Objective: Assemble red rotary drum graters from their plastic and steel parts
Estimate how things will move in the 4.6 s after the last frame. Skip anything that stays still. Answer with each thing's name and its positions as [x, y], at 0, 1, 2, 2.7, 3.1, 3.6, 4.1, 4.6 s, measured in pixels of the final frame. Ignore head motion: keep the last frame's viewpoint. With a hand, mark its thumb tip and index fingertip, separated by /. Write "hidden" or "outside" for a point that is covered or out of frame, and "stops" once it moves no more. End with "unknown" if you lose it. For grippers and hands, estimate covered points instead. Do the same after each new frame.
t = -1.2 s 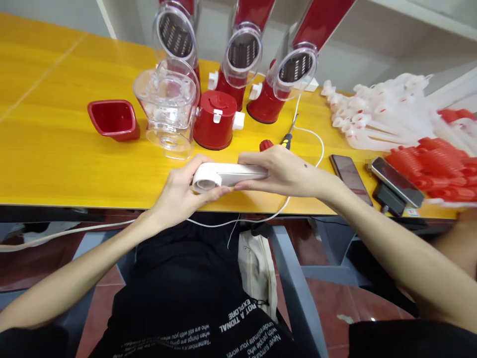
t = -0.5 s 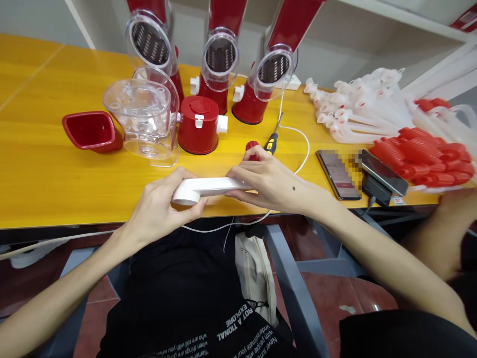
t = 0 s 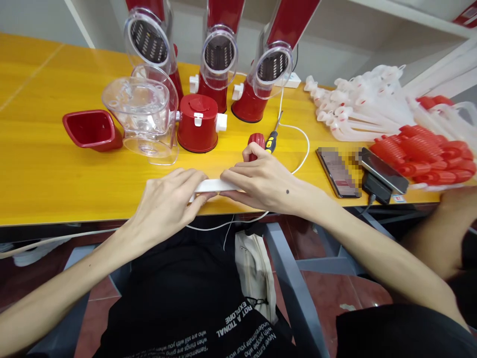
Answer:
white crank handle with red grip: [220, 185] [229, 178] [229, 218] [236, 179] [246, 140] [240, 124] [241, 139] [241, 139]
clear plastic grater housing: [144, 114] [144, 114] [144, 114] [144, 114] [144, 114] [144, 114] [150, 123] [168, 135]
left hand: [208, 190]/[199, 194] [216, 196]/[216, 172] [218, 225]/[212, 217] [185, 217]/[180, 178] [134, 289]/[131, 238] [130, 149]/[95, 94] [160, 139]/[132, 85] [174, 153]/[171, 120]
right hand: [221, 199]/[235, 185] [240, 193]/[247, 177] [228, 230]/[234, 218] [241, 188]/[247, 181] [247, 151]/[254, 146] [233, 132]/[245, 125] [268, 121]/[261, 119] [273, 146]/[266, 140]

